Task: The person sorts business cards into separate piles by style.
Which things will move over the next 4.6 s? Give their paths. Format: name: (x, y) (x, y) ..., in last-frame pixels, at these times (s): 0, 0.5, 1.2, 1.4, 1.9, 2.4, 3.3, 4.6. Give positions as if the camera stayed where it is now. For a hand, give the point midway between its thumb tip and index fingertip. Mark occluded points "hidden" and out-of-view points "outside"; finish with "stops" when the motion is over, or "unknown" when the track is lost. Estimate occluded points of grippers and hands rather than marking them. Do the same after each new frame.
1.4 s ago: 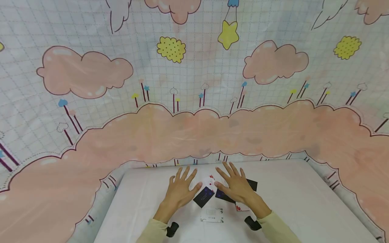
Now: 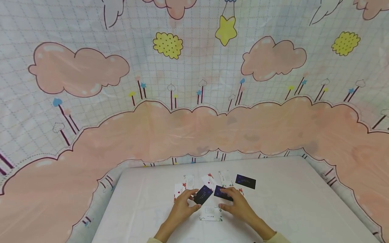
white card with green leaf pattern: (211, 214) (211, 214) (211, 214) (210, 214) (211, 214) (211, 215) (202, 211) (189, 218)
left hand: (196, 198) (197, 208) (197, 211) (198, 212) (199, 212) (200, 215) (190, 212) (177, 220)
right hand: (215, 197) (214, 208) (215, 214) (215, 214) (216, 215) (216, 215) (207, 210) (193, 218)

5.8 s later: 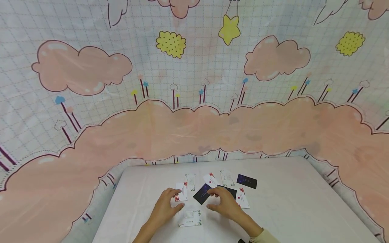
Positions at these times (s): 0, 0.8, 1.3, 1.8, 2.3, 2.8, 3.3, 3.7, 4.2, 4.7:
left hand: (179, 198) (181, 182) (183, 184) (183, 187) (184, 186) stops
right hand: (203, 199) (198, 174) (193, 174) (192, 178) (191, 179) (191, 180) (194, 180) stops

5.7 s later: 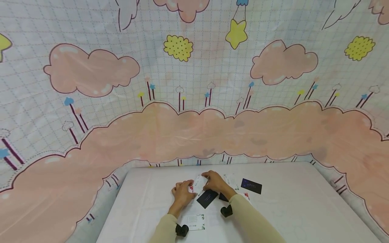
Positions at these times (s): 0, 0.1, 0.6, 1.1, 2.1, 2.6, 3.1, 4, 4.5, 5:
white card with green leaf pattern: (199, 184) (199, 184) (199, 181) (201, 177) (204, 179) (204, 185) (204, 191) (197, 209) (193, 216) (192, 220)
left hand: (191, 187) (190, 187) (191, 185) (193, 180) (196, 183) (195, 188) (193, 194) (186, 211) (182, 218) (181, 223)
right hand: (198, 182) (198, 182) (198, 179) (202, 174) (206, 178) (207, 185) (207, 190) (201, 209) (198, 217) (196, 220)

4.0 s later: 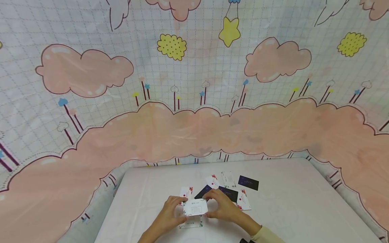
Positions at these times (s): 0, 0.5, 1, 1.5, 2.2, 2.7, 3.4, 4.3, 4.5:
white card with green leaf pattern: (195, 207) (191, 214) (190, 218) (191, 219) (190, 219) (190, 220) (190, 220) hidden hidden
left hand: (184, 209) (180, 216) (179, 221) (179, 221) (178, 218) (180, 205) (194, 185) (212, 174) (214, 173)
right hand: (199, 207) (196, 214) (194, 218) (195, 219) (197, 215) (205, 203) (221, 189) (232, 184) (231, 184)

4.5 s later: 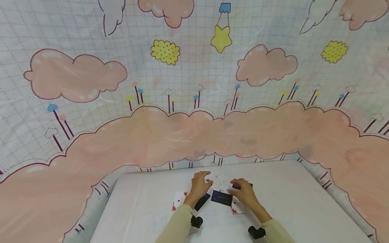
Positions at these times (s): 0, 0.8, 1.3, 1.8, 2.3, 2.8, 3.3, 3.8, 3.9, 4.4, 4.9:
white card with green leaf pattern: (222, 183) (222, 183) (222, 182) (222, 182) (222, 183) (223, 182) (223, 178) (222, 176) (222, 176) (216, 178) (212, 184)
right hand: (225, 187) (224, 186) (224, 187) (224, 186) (223, 185) (224, 183) (221, 181) (220, 179) (219, 180) (215, 182) (212, 186)

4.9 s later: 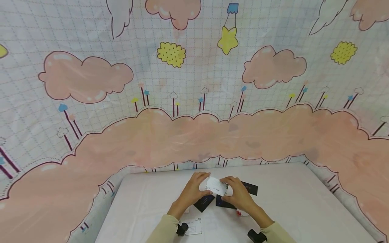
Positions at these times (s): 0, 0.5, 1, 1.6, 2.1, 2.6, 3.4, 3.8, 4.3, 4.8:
white card with green leaf pattern: (216, 186) (211, 189) (204, 196) (194, 207) (190, 214) (189, 222) (189, 226) stops
left hand: (207, 182) (202, 187) (192, 196) (182, 207) (177, 217) (178, 225) (177, 228) (177, 228) (175, 219) (184, 210)
right hand: (217, 189) (214, 190) (208, 196) (199, 206) (196, 214) (195, 221) (193, 226) (194, 226) (202, 215) (214, 205)

